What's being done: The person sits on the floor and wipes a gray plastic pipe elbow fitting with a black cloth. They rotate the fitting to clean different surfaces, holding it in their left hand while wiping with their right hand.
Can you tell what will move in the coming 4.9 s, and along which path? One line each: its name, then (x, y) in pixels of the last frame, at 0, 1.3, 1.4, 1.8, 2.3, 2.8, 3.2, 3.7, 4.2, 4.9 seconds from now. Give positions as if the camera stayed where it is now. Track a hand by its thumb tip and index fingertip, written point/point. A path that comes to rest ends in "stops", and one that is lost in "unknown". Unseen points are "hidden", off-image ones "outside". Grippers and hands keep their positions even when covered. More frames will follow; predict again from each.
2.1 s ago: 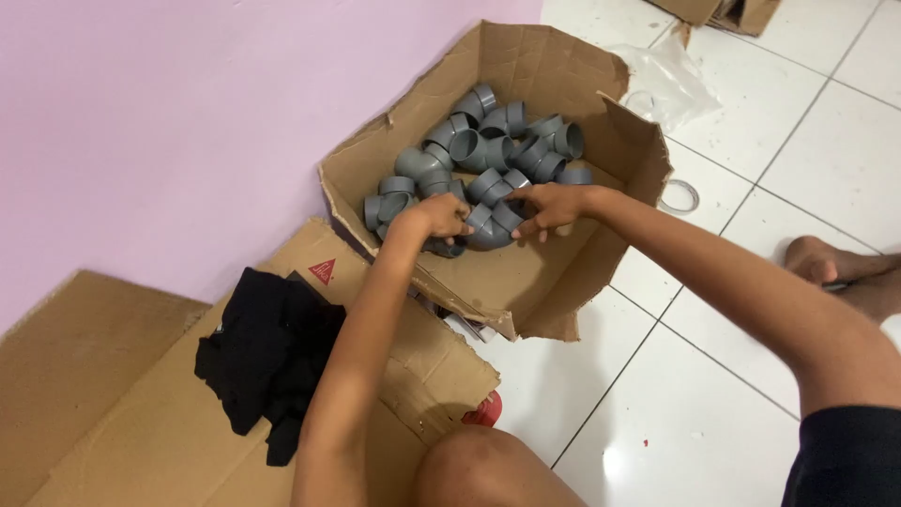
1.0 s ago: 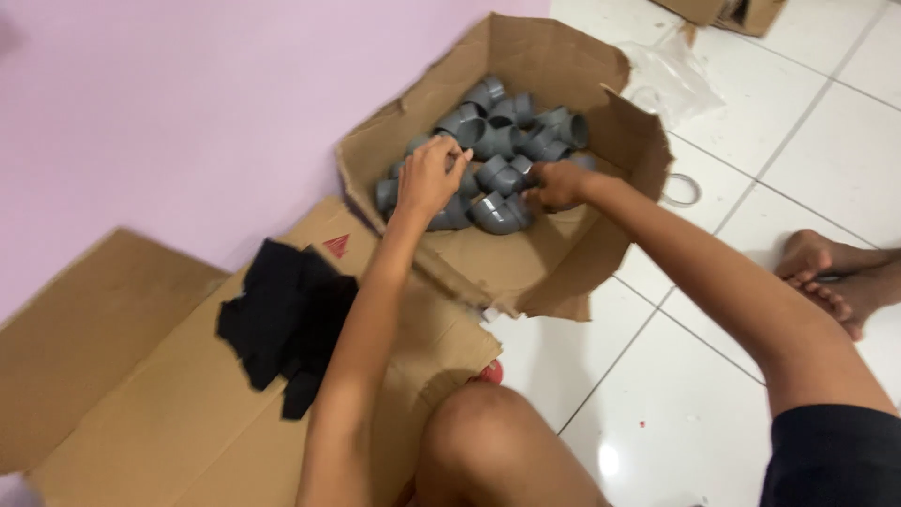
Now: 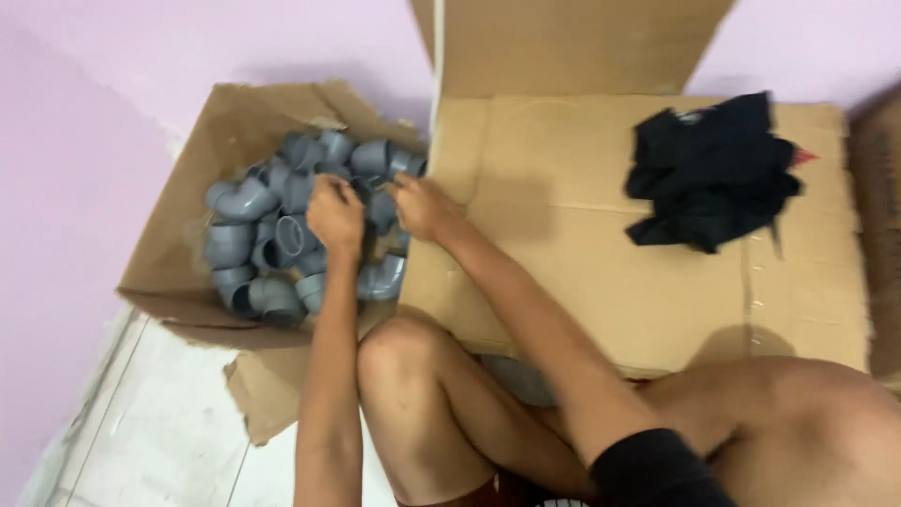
gray plastic pipe elbow: (377, 206) (432, 173) (467, 168) (617, 175) (613, 177) (611, 172) (602, 190) (597, 193) (601, 197) (589, 193)
black cloth: (712, 172) (712, 172) (712, 172) (712, 172) (716, 168) (735, 156) (720, 144) (722, 150) (722, 147) (716, 151)
left hand: (342, 188)/(341, 186) (436, 184)/(401, 150) (467, 183)/(438, 151) (612, 176)/(582, 157) (618, 181)/(578, 165) (609, 195)/(582, 176) (614, 214)/(614, 155) (599, 230)/(595, 150) (601, 228)/(594, 175) (579, 240)/(572, 180)
right hand: (393, 206)/(386, 193) (446, 194)/(451, 153) (479, 194)/(484, 148) (632, 199)/(648, 157) (670, 237)/(700, 217) (835, 175)/(833, 158) (615, 178)/(612, 156) (606, 216)/(618, 171) (632, 183)/(628, 168) (594, 237)/(581, 228)

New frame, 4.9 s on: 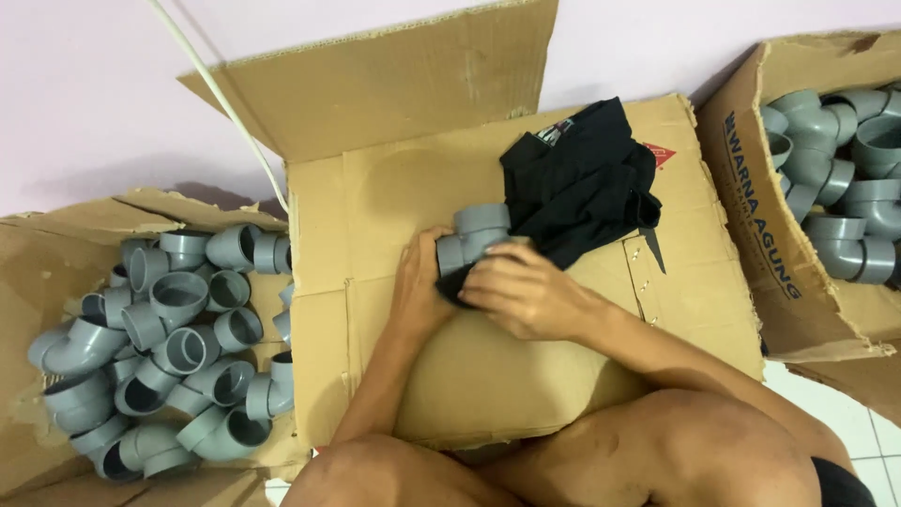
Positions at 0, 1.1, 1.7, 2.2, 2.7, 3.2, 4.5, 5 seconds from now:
gray plastic pipe elbow: (473, 241) (471, 243) (473, 252) (468, 244) (457, 244) (455, 243) (458, 253) (463, 257)
left hand: (477, 291)/(450, 234) (474, 295)/(453, 237) (471, 290)/(465, 237) (477, 290)/(447, 232) (478, 290)/(438, 237) (482, 294)/(424, 221) (478, 300)/(430, 219) (479, 307)/(438, 219)
right hand: (480, 311)/(466, 299) (477, 291)/(458, 282) (487, 256)/(486, 248) (483, 269)/(470, 254) (478, 276)/(463, 246) (480, 280)/(465, 231) (463, 310)/(444, 250) (472, 285)/(465, 220)

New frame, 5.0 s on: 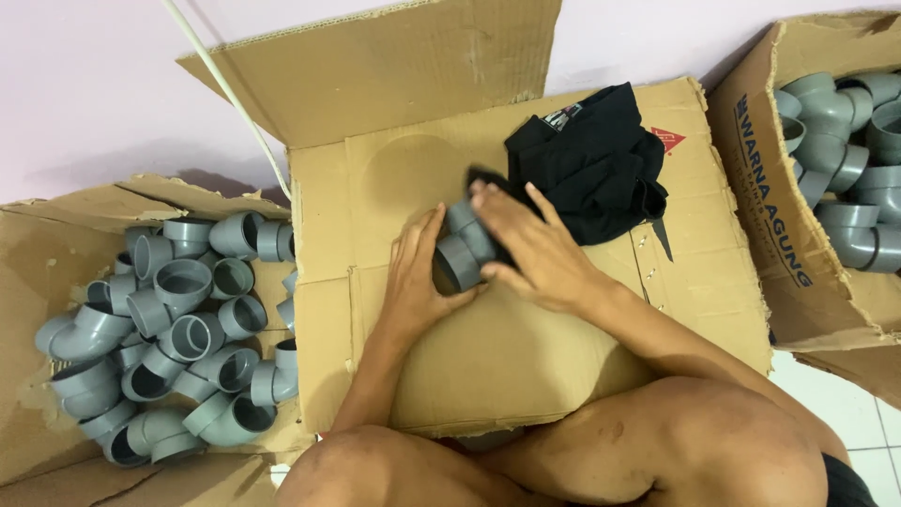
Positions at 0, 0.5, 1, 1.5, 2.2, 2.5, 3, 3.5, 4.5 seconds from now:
gray plastic pipe elbow: (467, 244) (461, 239) (459, 235) (455, 234) (456, 231) (459, 233) (456, 241) (457, 240) (448, 232)
left hand: (484, 294)/(442, 206) (484, 288)/(431, 204) (486, 286)/(429, 202) (484, 284)/(425, 202) (479, 286)/(430, 210) (479, 293)/(440, 208) (483, 294)/(440, 205) (485, 292)/(439, 205) (485, 289)/(420, 210)
right hand: (477, 272)/(470, 205) (483, 269)/(474, 203) (486, 274)/(479, 208) (482, 292)/(468, 228) (465, 331)/(439, 280) (466, 336)/(439, 280) (466, 300)/(460, 229) (466, 298)/(457, 230) (476, 282)/(455, 231)

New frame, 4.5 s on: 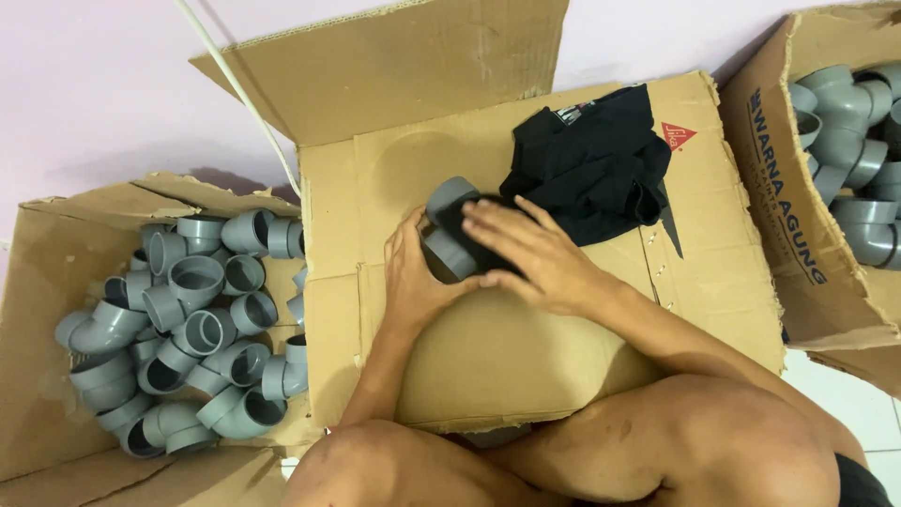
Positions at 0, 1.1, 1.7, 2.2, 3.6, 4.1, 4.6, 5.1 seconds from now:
gray plastic pipe elbow: (455, 230) (452, 230) (466, 241) (468, 241) (439, 228) (433, 226) (453, 239) (461, 241)
left hand: (492, 287)/(427, 208) (492, 289)/(428, 209) (492, 296)/(451, 208) (496, 295)/(452, 208) (477, 277)/(418, 218) (459, 266)/(414, 217) (494, 297)/(425, 219) (498, 298)/(446, 216)
right hand: (482, 279)/(462, 229) (480, 306)/(459, 247) (475, 302)/(460, 240) (480, 290)/(464, 233) (482, 303)/(459, 237) (474, 313)/(450, 251) (487, 273)/(475, 211) (469, 311)/(452, 248)

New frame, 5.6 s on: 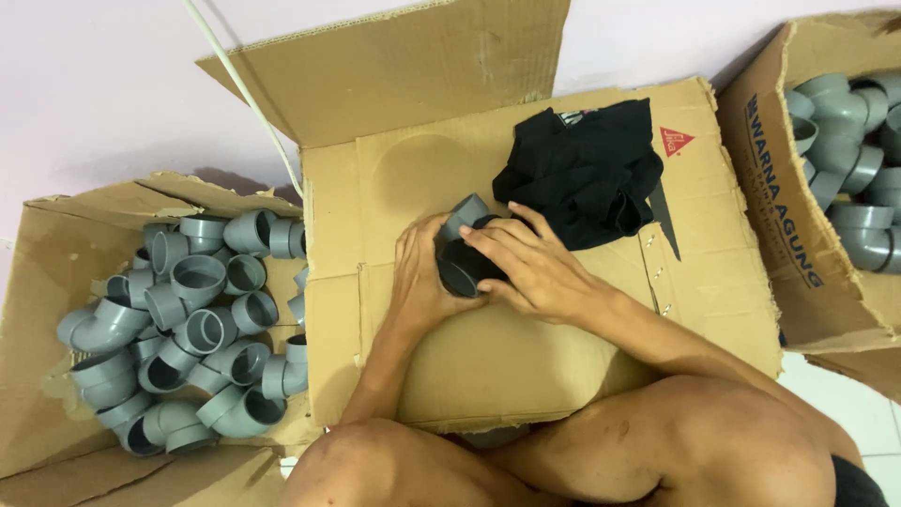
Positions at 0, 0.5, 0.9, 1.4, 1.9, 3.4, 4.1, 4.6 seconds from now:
gray plastic pipe elbow: (465, 245) (463, 250) (466, 252) (460, 245) (466, 244) (444, 231) (458, 241) (460, 244)
left hand: (497, 296)/(449, 217) (496, 303)/(450, 215) (496, 302)/(454, 213) (495, 297)/(443, 220) (495, 301)/(450, 219) (483, 286)/(424, 224) (495, 292)/(445, 214) (493, 293)/(444, 213)
right hand: (475, 287)/(463, 236) (479, 299)/(453, 243) (476, 295)/(455, 239) (486, 275)/(477, 215) (493, 261)/(483, 225) (481, 344)/(446, 279) (477, 313)/(456, 251) (482, 303)/(463, 242)

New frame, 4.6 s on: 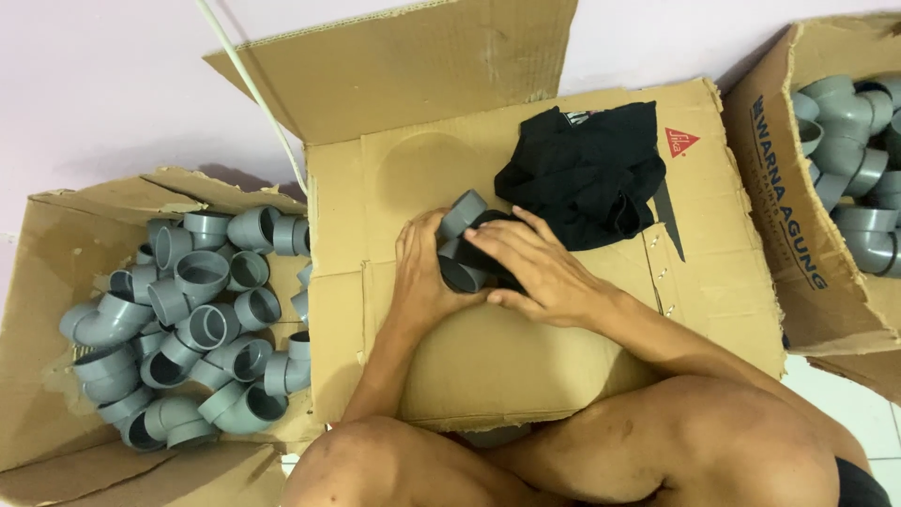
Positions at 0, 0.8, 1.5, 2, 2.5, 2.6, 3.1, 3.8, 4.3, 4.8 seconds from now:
gray plastic pipe elbow: (465, 242) (466, 242) (457, 235) (458, 234) (464, 240) (467, 241) (462, 234) (449, 228) (448, 230) (458, 241)
left hand: (496, 292)/(449, 212) (495, 292)/(451, 210) (500, 288)/(439, 209) (498, 286)/(437, 208) (501, 296)/(448, 209) (503, 296)/(450, 210) (497, 295)/(445, 221) (476, 273)/(435, 227) (476, 266)/(433, 220) (496, 299)/(443, 219)
right hand: (486, 301)/(467, 240) (485, 294)/(469, 227) (493, 275)/(473, 222) (487, 281)/(470, 226) (492, 269)/(481, 222) (502, 254)/(491, 213) (504, 253)/(489, 208) (482, 290)/(475, 215) (484, 286)/(475, 217) (481, 310)/(466, 238)

